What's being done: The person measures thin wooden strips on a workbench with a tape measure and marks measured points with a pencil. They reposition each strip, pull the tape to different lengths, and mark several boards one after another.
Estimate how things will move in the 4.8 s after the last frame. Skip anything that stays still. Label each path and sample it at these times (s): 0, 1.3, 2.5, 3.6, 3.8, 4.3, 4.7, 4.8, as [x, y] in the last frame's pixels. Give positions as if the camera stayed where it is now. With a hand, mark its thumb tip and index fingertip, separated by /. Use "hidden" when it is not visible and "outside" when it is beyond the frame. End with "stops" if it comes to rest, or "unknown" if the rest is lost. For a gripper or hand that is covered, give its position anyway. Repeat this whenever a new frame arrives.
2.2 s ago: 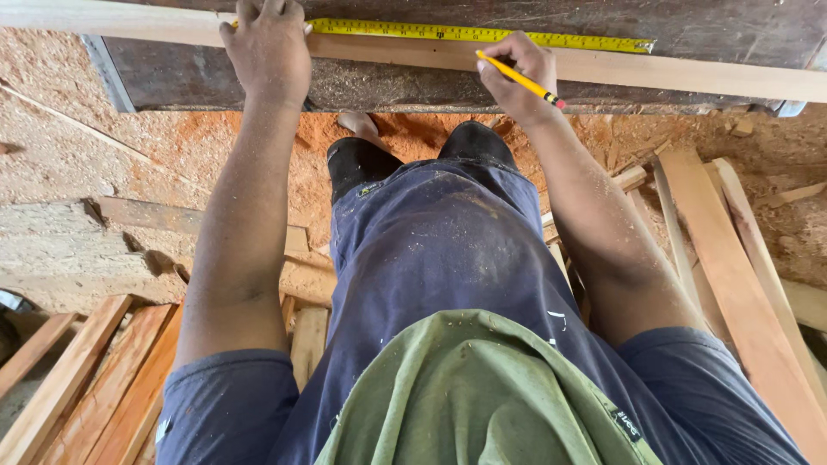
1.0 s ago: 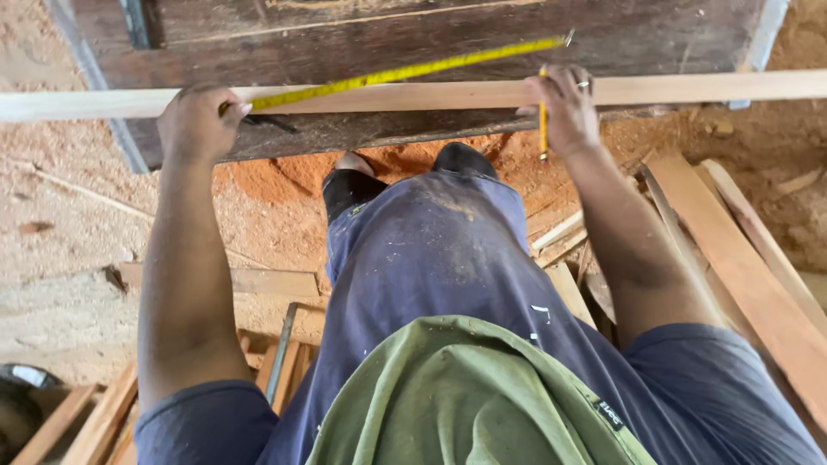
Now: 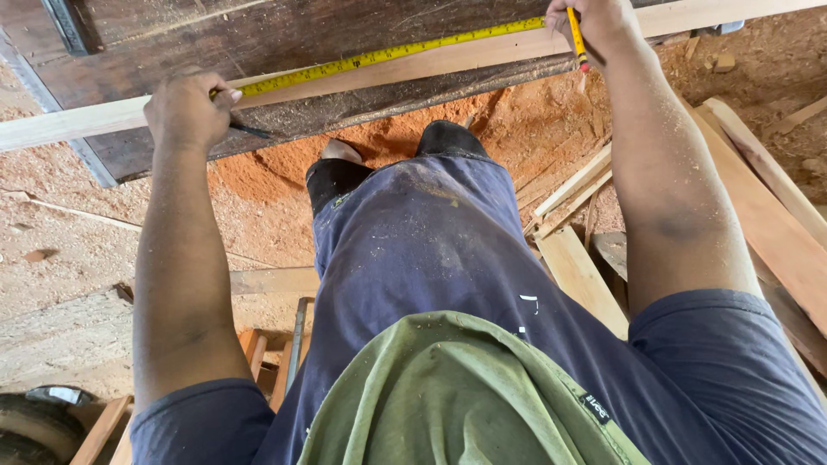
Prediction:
long thin pale wooden strip: [413, 66] [367, 76] [349, 80] [360, 71] [375, 85] [401, 80] [396, 82] [375, 84]
yellow tape measure: [381, 56] [376, 56] [371, 58] [328, 40] [337, 84] [361, 73] [349, 74] [347, 74]
yellow pencil with red eraser: [576, 36] [589, 31] [449, 81] [473, 73] [537, 70] [568, 47] [559, 45] [552, 45]
left hand: [237, 98]/[232, 100] [241, 90]/[236, 81] [247, 93]/[240, 80] [186, 105]/[180, 110] [197, 119]/[183, 124] [211, 109]/[201, 111] [203, 114]/[193, 111] [201, 116]/[189, 106]
right hand: [543, 7]/[543, 14] [562, 3]/outside [411, 69]/[421, 65] [450, 75]/[457, 35] [510, 62]/[518, 35] [537, 36]/[538, 32] [525, 37]/[527, 35] [521, 39]/[522, 33]

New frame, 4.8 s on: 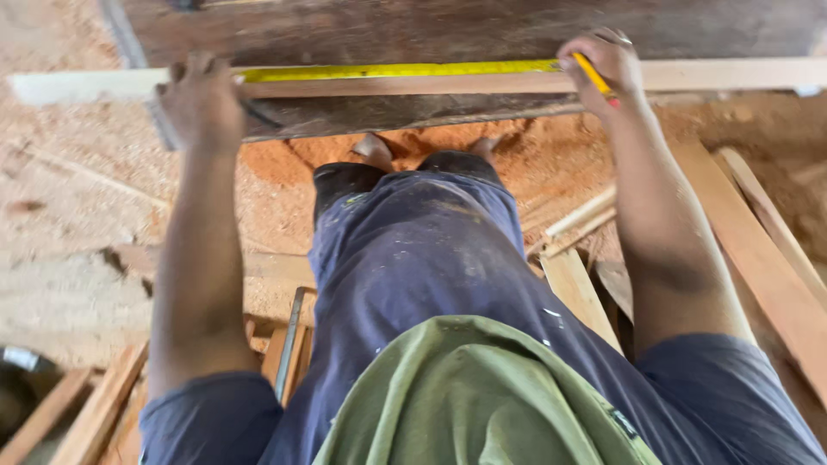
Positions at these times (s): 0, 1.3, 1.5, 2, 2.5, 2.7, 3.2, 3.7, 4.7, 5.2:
long thin pale wooden strip: [420, 85] [386, 76] [387, 74] [407, 51] [409, 55] [475, 62] [485, 71] [446, 75] [467, 77] [422, 78]
yellow tape measure: [394, 71] [392, 60] [393, 57] [417, 22] outside [342, 53] [346, 67] [352, 67] [336, 70] [347, 66]
yellow pencil with red eraser: [593, 76] [474, 94] [474, 93] [533, 83] [516, 81] [560, 89] [566, 64] [557, 62] stops
left hand: [239, 89]/[228, 77] [254, 72]/[246, 56] [257, 71]/[250, 53] [247, 59]/[250, 35] [124, 68]/[120, 74] [176, 79]/[165, 82] [186, 85]/[176, 83] [194, 87]/[187, 83] [182, 87]/[181, 78] unknown
right hand: [565, 66]/[566, 61] [434, 76]/[444, 73] [438, 75]/[448, 73] [480, 64]/[488, 60] [498, 79]/[503, 45] [538, 86]/[551, 48] [541, 46]/[543, 40] [537, 44]/[536, 46] [517, 53]/[518, 51] [519, 54]/[520, 49]

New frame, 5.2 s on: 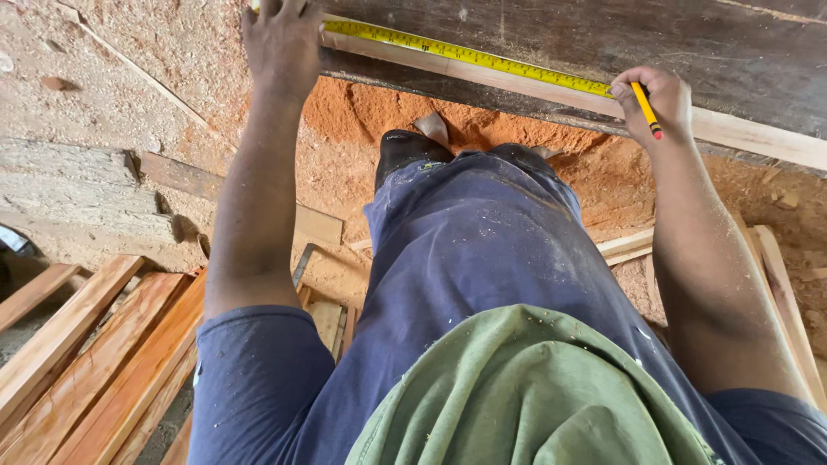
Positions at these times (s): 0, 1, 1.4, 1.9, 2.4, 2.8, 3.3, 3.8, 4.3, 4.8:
long thin pale wooden strip: [517, 84] [543, 91] [521, 81] [527, 75] [529, 79] [533, 79] [526, 83] stops
yellow tape measure: [452, 52] [459, 54] [450, 50] [439, 38] [418, 38] [419, 36] [412, 40] stops
yellow pencil with red eraser: [645, 108] [639, 105] [628, 96] [617, 76] hidden hidden hidden hidden hidden hidden
right hand: [615, 89]/[617, 85] [607, 88]/[609, 86] [596, 79]/[598, 75] [587, 60]/[588, 59] [679, 427]/[661, 398] outside/[706, 440] outside/[733, 458] outside outside outside

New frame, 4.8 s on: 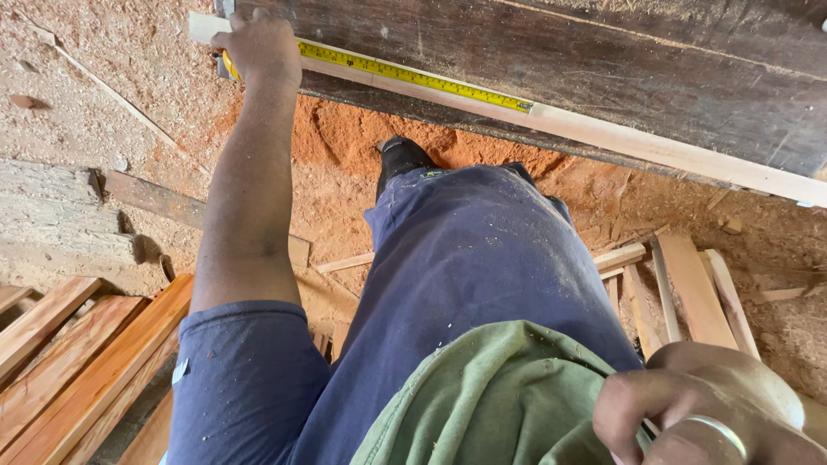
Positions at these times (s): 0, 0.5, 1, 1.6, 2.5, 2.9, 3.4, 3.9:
long thin pale wooden strip: [504, 114] [503, 113] [504, 112] [504, 114] [503, 120] [436, 91] [508, 109] [531, 109]
yellow tape measure: [401, 74] [400, 72] [399, 71] [395, 73] [417, 65] [373, 51] [377, 116] [396, 87]
yellow pencil with red eraser: hidden hidden hidden hidden [630, 167] [598, 153] [621, 160] [606, 148]
left hand: [286, 57]/[273, 44] [282, 56]/[270, 41] [282, 55]/[271, 44] [277, 52]/[268, 41] [300, 69]/[296, 75] [346, 105]/[345, 113] [381, 152]/[391, 164] [382, 120]/[386, 131]
right hand: outside outside outside [639, 464]/[633, 425] [607, 162]/[619, 141] [571, 148]/[597, 117] [623, 146]/[613, 132] [597, 142]/[614, 107]

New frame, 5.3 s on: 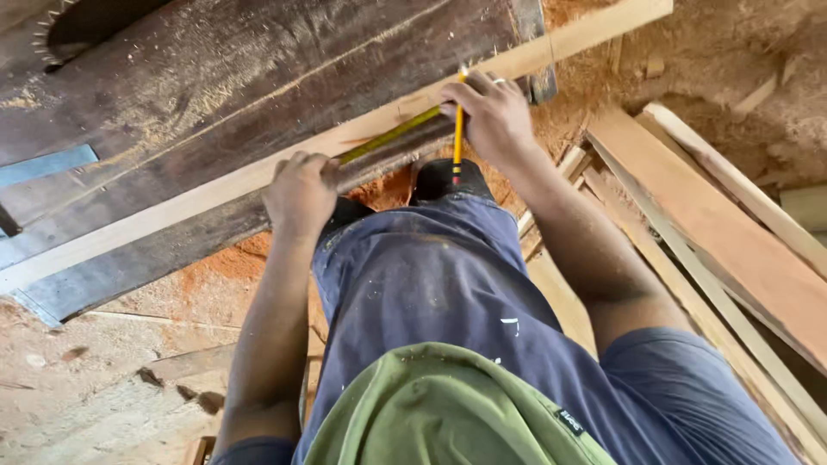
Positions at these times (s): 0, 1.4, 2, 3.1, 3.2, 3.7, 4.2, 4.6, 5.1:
long thin pale wooden strip: [355, 134] [356, 138] [377, 131] [389, 127] stops
yellow tape measure: [385, 137] [431, 89] stops
yellow pencil with red eraser: [459, 127] hidden [623, 29] [486, 108] stops
left hand: [333, 162]/[325, 165] [342, 136]/[323, 132] [346, 131]/[331, 125] [363, 125]/[346, 117] stops

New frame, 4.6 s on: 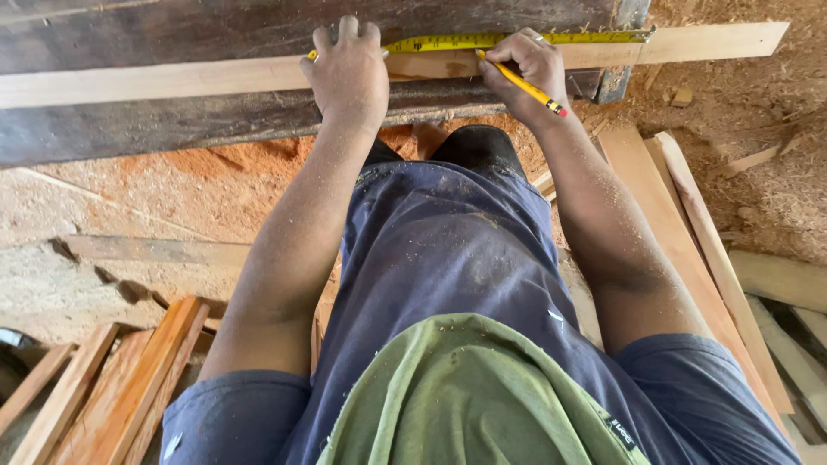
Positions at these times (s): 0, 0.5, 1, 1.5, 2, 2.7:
yellow tape measure: [468, 41] [468, 39] [470, 38] [469, 35] [379, 32] [422, 53]
yellow pencil with red eraser: [522, 84] [522, 83] [534, 74] [537, 63] [552, 84] [601, 47]
left hand: [380, 56]/[366, 36] [383, 52]/[368, 34] [381, 50]/[368, 31] [379, 47]/[368, 27] [258, 71]/[249, 78] [305, 67]/[290, 74]
right hand: [484, 59]/[498, 62] [484, 60]/[497, 60] [490, 61]/[501, 63] [492, 55]/[502, 56] [521, 61]/[548, 34] [558, 40]/[561, 39]

